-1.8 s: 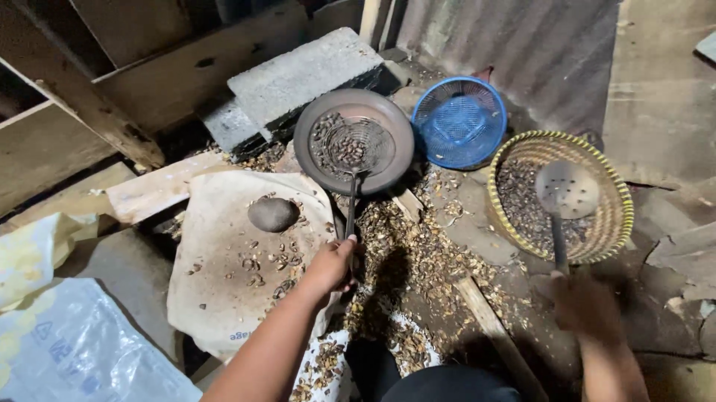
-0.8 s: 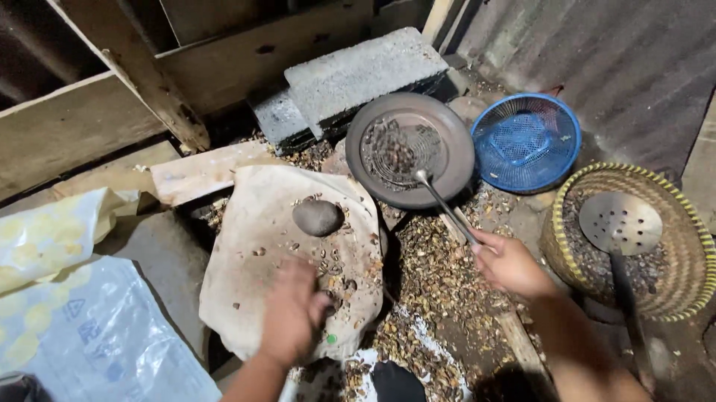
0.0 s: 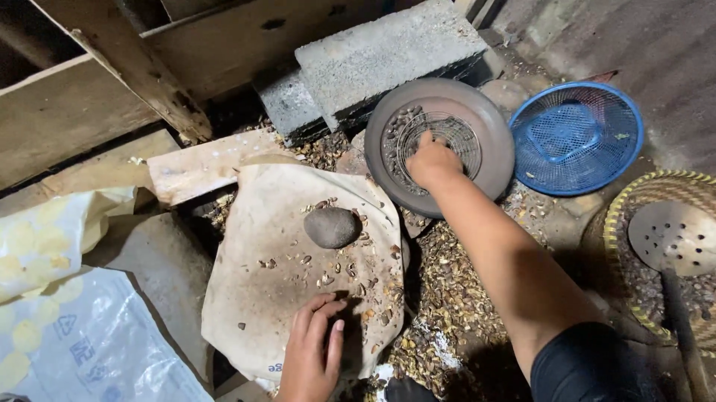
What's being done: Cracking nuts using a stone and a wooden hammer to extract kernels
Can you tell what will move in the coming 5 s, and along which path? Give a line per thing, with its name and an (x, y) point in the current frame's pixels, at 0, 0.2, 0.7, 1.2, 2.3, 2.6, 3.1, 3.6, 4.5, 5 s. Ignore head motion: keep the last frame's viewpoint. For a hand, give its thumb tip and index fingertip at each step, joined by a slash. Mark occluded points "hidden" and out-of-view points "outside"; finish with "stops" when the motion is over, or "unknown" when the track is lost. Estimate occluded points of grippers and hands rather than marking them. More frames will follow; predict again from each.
round grey stone: (332, 227) (332, 227) (332, 227) (308, 264) (287, 314) (257, 310) (272, 300) (249, 324) (242, 319) (268, 323)
left hand: (343, 325)/(341, 307) (343, 312)/(347, 294) (287, 260)/(316, 247) (280, 314)/(277, 303) (278, 310)/(269, 303) (263, 319)/(257, 306) (256, 320)/(251, 314) (257, 326)/(250, 315) (251, 337)/(244, 322) (267, 318)/(262, 307)
right hand: (414, 158)/(429, 145) (419, 160)/(418, 153) (323, 247)/(313, 243) (310, 244)/(310, 231) (295, 316)/(297, 286) (265, 316)/(255, 285) (277, 310)/(278, 277) (268, 331)/(250, 306) (252, 336)/(245, 300) (285, 330)/(273, 301)

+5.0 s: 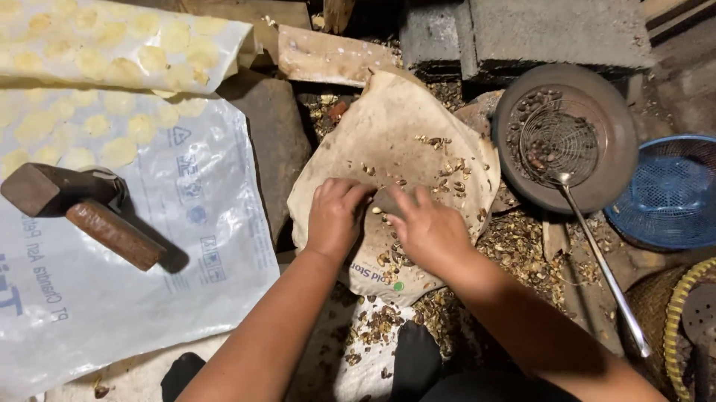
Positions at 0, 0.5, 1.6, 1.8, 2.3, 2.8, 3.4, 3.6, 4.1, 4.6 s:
round grey stone: (390, 202) (392, 182) (377, 190) (384, 189) (441, 158) stops
handful of pale nut kernels: (378, 212) (378, 212) (378, 212) (378, 212) (378, 212) (378, 212) (378, 212) (378, 213) (419, 211) (417, 219)
left hand: (372, 200)/(372, 188) (342, 216)/(347, 202) (364, 209)/(354, 189) (362, 209)/(355, 193) (361, 312)/(351, 309) (356, 316)/(360, 312) (368, 269)/(370, 279) (359, 196)/(359, 190) (353, 193)/(350, 192) (377, 225)/(380, 213)
right hand: (395, 217)/(393, 187) (386, 197)/(390, 167) (375, 204)/(376, 174) (385, 205)/(386, 175) (441, 217)/(443, 212) (406, 226)/(407, 222) (397, 211)/(389, 205) (392, 219)/(386, 215) (410, 212)/(403, 206) (408, 230)/(412, 220)

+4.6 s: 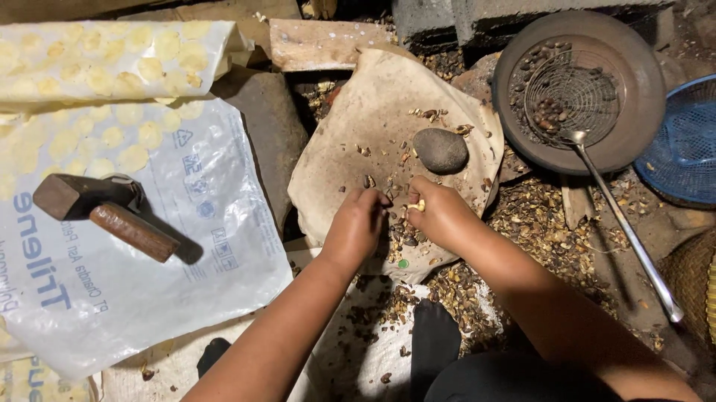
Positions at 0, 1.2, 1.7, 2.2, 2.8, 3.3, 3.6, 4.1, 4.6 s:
hammer with wooden handle: (103, 213) (103, 213) (72, 190) (176, 93) (169, 57) outside (153, 93) (54, 50) (122, 112)
printed translucent plastic sheet: (140, 229) (140, 229) (140, 229) (140, 229) (140, 229) (140, 229) (140, 229) (140, 229) (124, 212)
handful of pale nut kernels: (416, 205) hidden (28, 155) (87, 136) (149, 115) (133, 132) hidden hidden hidden
left hand: (381, 215)/(382, 203) (355, 128)/(365, 147) outside/(11, 136) (223, 117)/(229, 115) (160, 127)/(156, 117) (195, 111)/(172, 80) (152, 131)/(147, 124) (184, 129)/(174, 129) (140, 138)/(133, 114)
right hand: (410, 218)/(414, 207) (364, 147)/(354, 138) (126, 210)/(154, 192) (235, 125)/(266, 124) (227, 85)/(259, 87) (111, 15)/(125, 17) (211, 121)/(239, 112) (158, 84)/(191, 96) (186, 136)/(218, 124)

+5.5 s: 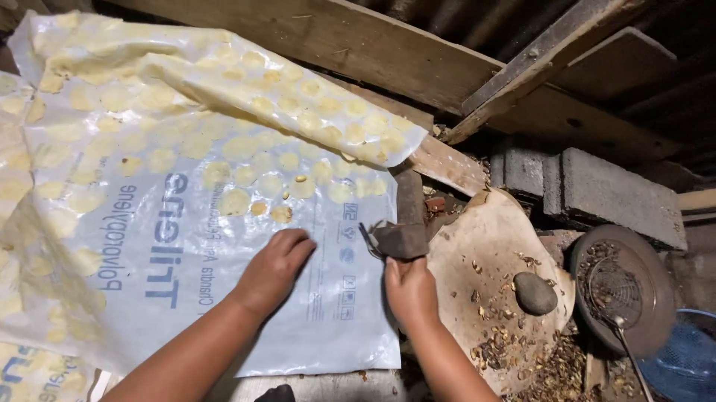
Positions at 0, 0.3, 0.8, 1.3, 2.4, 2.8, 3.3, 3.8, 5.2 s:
wire skimmer with metal handle: (618, 324) (618, 324) (618, 324) (618, 324) (618, 324) (618, 324) (618, 324) (618, 324) (600, 316)
hammer with wooden handle: (401, 243) (461, 184) (396, 203) (425, 173) (411, 157) (353, 217) (412, 157) (307, 262) (311, 231)
printed translucent plastic sheet: (229, 240) (229, 240) (229, 240) (229, 240) (229, 240) (229, 240) (218, 240) (218, 249) (434, 255)
left hand: (308, 255)/(313, 245) (368, 209)/(374, 203) (294, 186)/(294, 181) (347, 211)/(356, 198) (333, 213)/(338, 193) (289, 192)/(289, 172) (282, 181)/(265, 147) (299, 165)/(281, 155) (371, 267)/(410, 227)
right hand: (386, 264)/(406, 266) (441, 206)/(447, 232) (391, 222)/(403, 228) (409, 198)/(421, 206) (381, 186)/(399, 198) (346, 242)/(367, 235) (386, 189)/(411, 193) (312, 289)/(326, 267) (599, 396)/outside

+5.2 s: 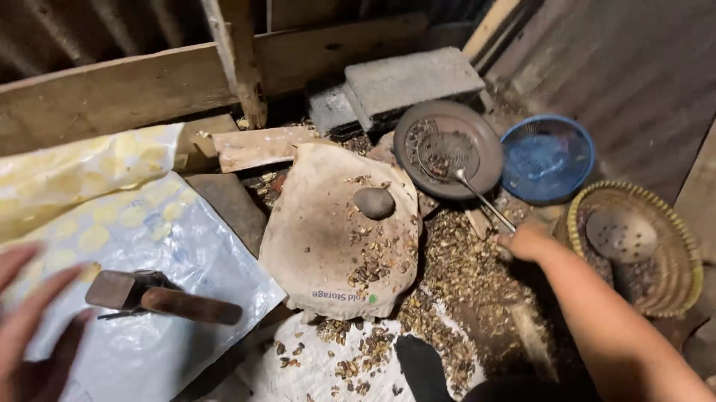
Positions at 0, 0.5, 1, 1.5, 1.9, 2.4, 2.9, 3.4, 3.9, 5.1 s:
wire skimmer with metal handle: (461, 176) (458, 161) (412, 195) (481, 275) stops
perforated spatula with wooden handle: (610, 262) (610, 262) (610, 262) (610, 262) (627, 257) (547, 156) (496, 157) (463, 181) (483, 167) (447, 179)
round grey stone: (374, 202) (374, 202) (374, 202) (374, 202) (374, 202) (374, 202) (374, 202) (374, 202) (374, 202) (353, 233)
left hand: (88, 321)/(72, 271) (351, 235)/(327, 191) (365, 235)/(335, 201) (346, 232)/(346, 223) (347, 241)/(350, 221) (346, 240)/(348, 217) (343, 245)/(346, 220) (340, 246)/(347, 222) (342, 244)/(344, 221) (325, 248)/(321, 244)
right hand: (499, 238)/(523, 242) (513, 222)/(510, 212) (500, 267)/(490, 244) (534, 319)/(526, 343) (624, 310)/(616, 325) (567, 225)/(565, 204) (533, 227)/(533, 209) (504, 210)/(496, 209) (506, 247)/(508, 225) (350, 234)/(346, 215)

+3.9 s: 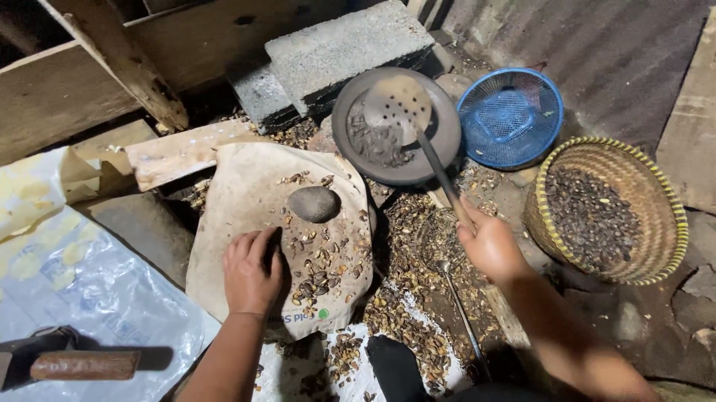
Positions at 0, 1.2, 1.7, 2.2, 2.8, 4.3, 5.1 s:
perforated spatula with wooden handle: (424, 141) (377, 163) stops
round grey stone: (314, 203) (286, 243) (270, 250) (275, 237) (265, 265) (274, 251) (269, 246)
left hand: (278, 255)/(275, 229) (254, 266)/(250, 262) (261, 269)/(245, 255) (248, 270)/(241, 267) (246, 282)/(239, 268) (252, 270)/(244, 266) (247, 271)/(239, 268)
right hand: (457, 233)/(459, 206) (272, 250)/(267, 226) (259, 268)/(249, 241) (262, 249)/(258, 224) (259, 274)/(248, 248) (263, 268)/(255, 244) (260, 266)/(251, 240)

